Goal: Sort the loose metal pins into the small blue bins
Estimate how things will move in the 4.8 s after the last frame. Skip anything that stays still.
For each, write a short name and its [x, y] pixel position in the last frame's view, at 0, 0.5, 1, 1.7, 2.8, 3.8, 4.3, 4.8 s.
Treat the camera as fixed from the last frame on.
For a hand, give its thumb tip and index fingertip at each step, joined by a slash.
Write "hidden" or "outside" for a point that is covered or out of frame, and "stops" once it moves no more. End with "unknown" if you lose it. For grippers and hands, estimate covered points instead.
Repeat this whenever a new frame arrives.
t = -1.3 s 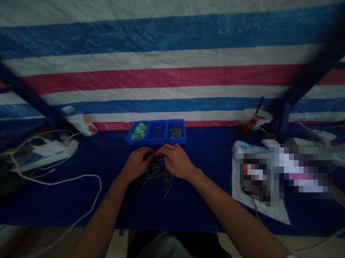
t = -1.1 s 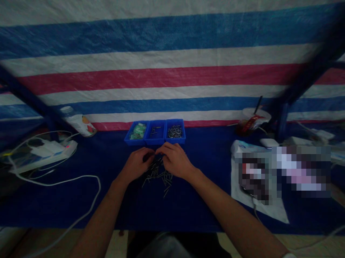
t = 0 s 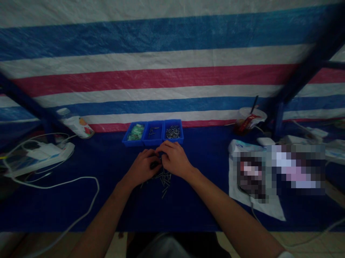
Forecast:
left hand: [159, 164]/[160, 164] [159, 164]/[160, 163] [162, 164]/[163, 158] [163, 162]/[163, 156] [153, 151]/[153, 154] [146, 146]/[147, 149] [148, 147]/[147, 149] [150, 148]/[148, 151]
right hand: [166, 154]/[155, 154] [165, 153]/[154, 154] [163, 153]/[155, 153] [162, 152]/[156, 152] [155, 153]/[154, 153] [155, 150]/[155, 149] [158, 148]/[156, 146] [158, 146]/[157, 144]

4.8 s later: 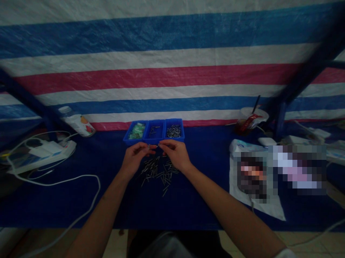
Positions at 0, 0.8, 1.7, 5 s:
left hand: [151, 148]/[149, 150] [147, 145]/[146, 147] [156, 152]/[157, 148] unknown
right hand: [159, 145]/[158, 144] [159, 142]/[158, 146] [159, 156]/[151, 151] [165, 141]/[164, 142]

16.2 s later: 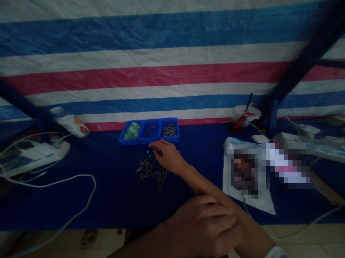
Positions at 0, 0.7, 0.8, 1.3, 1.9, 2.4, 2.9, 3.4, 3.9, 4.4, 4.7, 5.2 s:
thin metal pin: hidden hidden hidden hidden hidden hidden hidden hidden hidden [155, 146] [155, 147] [171, 131]
left hand: [231, 232]/[229, 234] [131, 132]/[129, 133] [129, 135]/[127, 137] [143, 145]/[140, 148] [148, 150]/[146, 152] [149, 150]/[146, 152] [149, 151]/[147, 152] [149, 152]/[149, 151] [154, 154]/[155, 154] [153, 154]/[155, 154] [152, 155]/[156, 154] [152, 152]/[155, 150]
right hand: [156, 151]/[147, 145] [169, 129]/[169, 131] [173, 128]/[173, 133] [178, 129]/[178, 137] [176, 128]/[177, 137] [175, 128]/[175, 137] [174, 127]/[172, 137] [162, 152]/[157, 151] [166, 154]/[157, 154] [160, 147]/[151, 144] [157, 142]/[156, 139] [171, 129]/[175, 137]

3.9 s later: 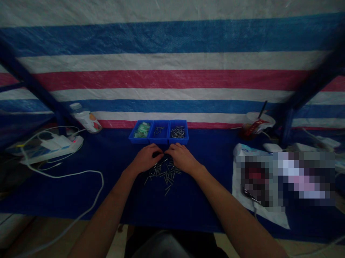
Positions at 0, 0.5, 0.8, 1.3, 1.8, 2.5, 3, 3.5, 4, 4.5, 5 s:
thin metal pin: hidden [165, 146] [165, 148] [182, 133] hidden hidden hidden hidden hidden hidden hidden
left hand: [163, 154]/[163, 155] [162, 155]/[164, 154] [160, 156]/[164, 155] [161, 152]/[164, 150] [161, 147]/[157, 154] [160, 154]/[164, 152] [165, 150]/[166, 150] [163, 147]/[163, 151] [162, 146]/[162, 152] [160, 145]/[160, 150] [164, 149]/[162, 155]
right hand: [174, 155]/[165, 154] [169, 148]/[161, 145] [168, 142]/[167, 140] [182, 131]/[185, 139] [176, 138]/[175, 142] [175, 153]/[166, 152] [168, 144]/[164, 143] [166, 146]/[164, 147] [165, 145]/[168, 149] [164, 147]/[168, 150] [165, 155]/[162, 150]

